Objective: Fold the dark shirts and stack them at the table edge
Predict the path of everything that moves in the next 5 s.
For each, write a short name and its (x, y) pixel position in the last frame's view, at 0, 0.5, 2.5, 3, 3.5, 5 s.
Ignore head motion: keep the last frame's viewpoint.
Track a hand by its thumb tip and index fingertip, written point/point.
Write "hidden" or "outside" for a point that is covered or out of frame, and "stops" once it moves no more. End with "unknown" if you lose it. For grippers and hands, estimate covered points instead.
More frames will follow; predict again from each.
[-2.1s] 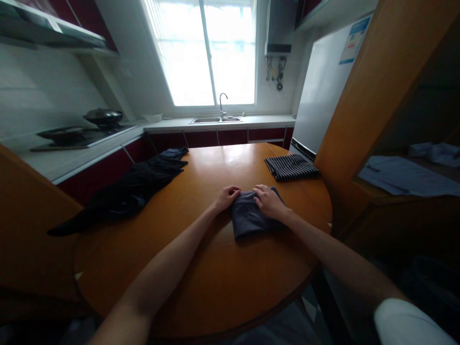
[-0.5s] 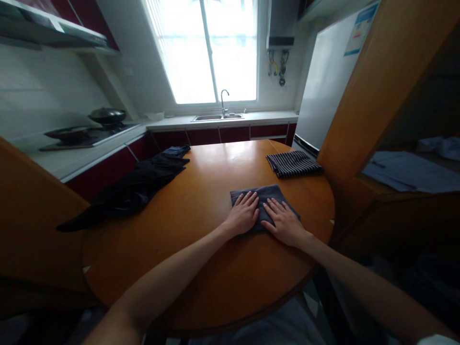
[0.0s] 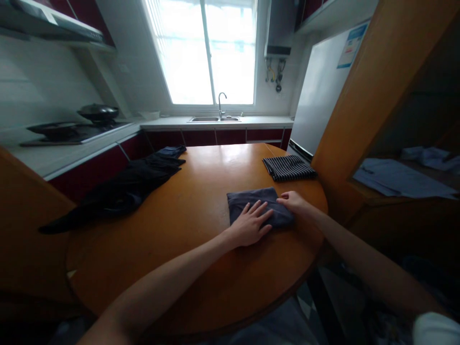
folded gray shirt: (259, 207) (258, 207) (300, 157) (298, 146) (290, 161) (288, 166)
left hand: (270, 228)/(273, 211) (275, 236)/(279, 217) (279, 166)/(273, 161) (281, 155)/(274, 148) (276, 165)/(271, 156) (249, 159)/(251, 159)

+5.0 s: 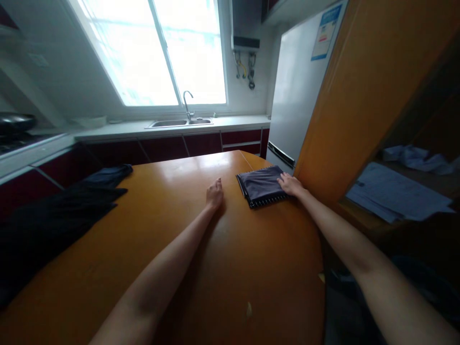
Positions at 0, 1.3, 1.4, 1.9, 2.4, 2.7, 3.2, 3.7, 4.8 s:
black polo shirt: (57, 213) (57, 213) (57, 213) (57, 213) (57, 213) (57, 213) (57, 213) (57, 213) (54, 230)
left hand: (218, 181)/(223, 179) (171, 238)/(177, 225) (171, 239)/(177, 228) (172, 240)/(178, 229) (172, 240)/(178, 229) (172, 240)/(178, 229) (172, 240)/(178, 229) (146, 234)/(154, 233) (69, 250)/(53, 241)
right hand: (278, 179)/(280, 175) (208, 228)/(210, 217) stops

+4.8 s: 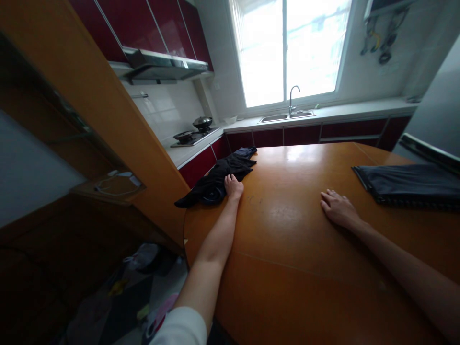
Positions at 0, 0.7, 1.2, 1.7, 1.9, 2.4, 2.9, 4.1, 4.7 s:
black polo shirt: (227, 172) (227, 171) (227, 172) (243, 181) (255, 185) (256, 184) hidden (274, 213) (284, 240)
left hand: (238, 182)/(232, 175) (238, 182)/(233, 174) (236, 179)/(239, 173) (277, 187)/(282, 184) (293, 198)/(300, 197) (299, 187)/(298, 189) unknown
right hand: (321, 201)/(322, 194) (321, 201)/(322, 194) (322, 201)/(321, 194) (321, 201)/(321, 195) (321, 201)/(321, 194) (321, 200)/(321, 193) (318, 200)/(317, 194) (299, 193)/(294, 191) (289, 205)/(287, 199)

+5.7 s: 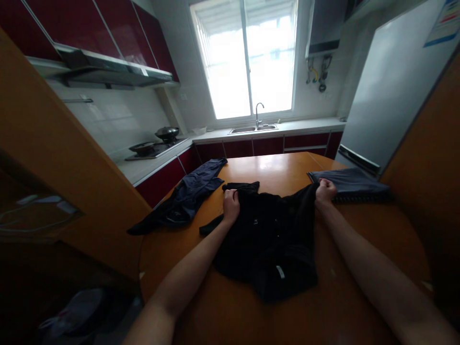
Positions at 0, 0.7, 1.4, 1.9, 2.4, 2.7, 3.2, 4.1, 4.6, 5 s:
black polo shirt: (267, 233) (266, 233) (268, 255) (273, 235) (264, 208) (261, 202) (263, 206) (266, 208) (269, 219) (269, 223)
left hand: (236, 192)/(239, 192) (243, 206)/(247, 201) (237, 194)/(232, 196) (231, 171)/(231, 159) (247, 185)/(249, 178) (228, 220)/(235, 214) (210, 237)/(221, 236) (206, 241)/(222, 228) (245, 271)/(255, 271) (215, 223)/(217, 216)
right hand: (321, 179)/(318, 179) (288, 205)/(282, 204) (270, 197)/(267, 194) (282, 154)/(284, 152) (282, 172)/(281, 167) (304, 202)/(299, 200) (340, 218)/(335, 217) (350, 225)/(341, 225) (323, 264)/(322, 271) (331, 227)/(321, 221)

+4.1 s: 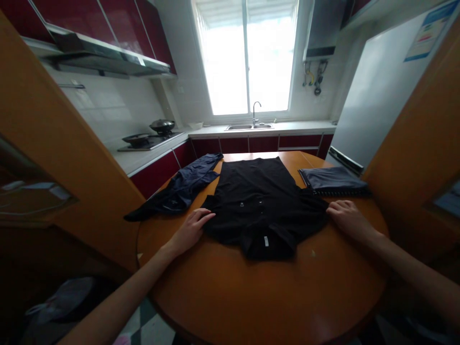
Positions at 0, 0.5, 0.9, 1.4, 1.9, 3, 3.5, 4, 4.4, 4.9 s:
black polo shirt: (258, 198) (261, 207) (260, 212) stops
left hand: (202, 227)/(217, 215) (237, 250)/(246, 251) (210, 211)/(212, 205) (189, 231)/(192, 225) (260, 206)/(262, 198) (240, 171)/(238, 168) (248, 171)/(248, 167) (254, 174)/(255, 169) (248, 172)/(247, 168) (245, 180)/(244, 175)
right hand: (331, 215)/(324, 215) (305, 245)/(303, 251) (315, 216)/(306, 211) (338, 222)/(336, 219) (263, 209)/(261, 198) (274, 172)/(277, 167) (263, 171)/(264, 166) (262, 170)/(264, 167) (268, 169)/(269, 165) (272, 176)/(273, 172)

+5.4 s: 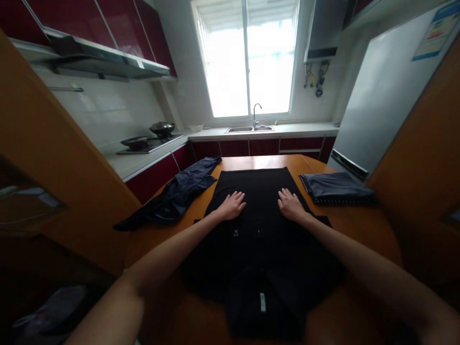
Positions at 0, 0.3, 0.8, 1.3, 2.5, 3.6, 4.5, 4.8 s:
left hand: (246, 205)/(247, 196) (266, 236)/(266, 218) (257, 231)/(252, 214) (235, 206)/(228, 196) (237, 178)/(229, 174) (204, 226)/(198, 224) (202, 234)/(190, 239) (198, 228)/(200, 216)
right hand: (279, 200)/(278, 193) (262, 226)/(258, 214) (263, 225)/(261, 214) stops

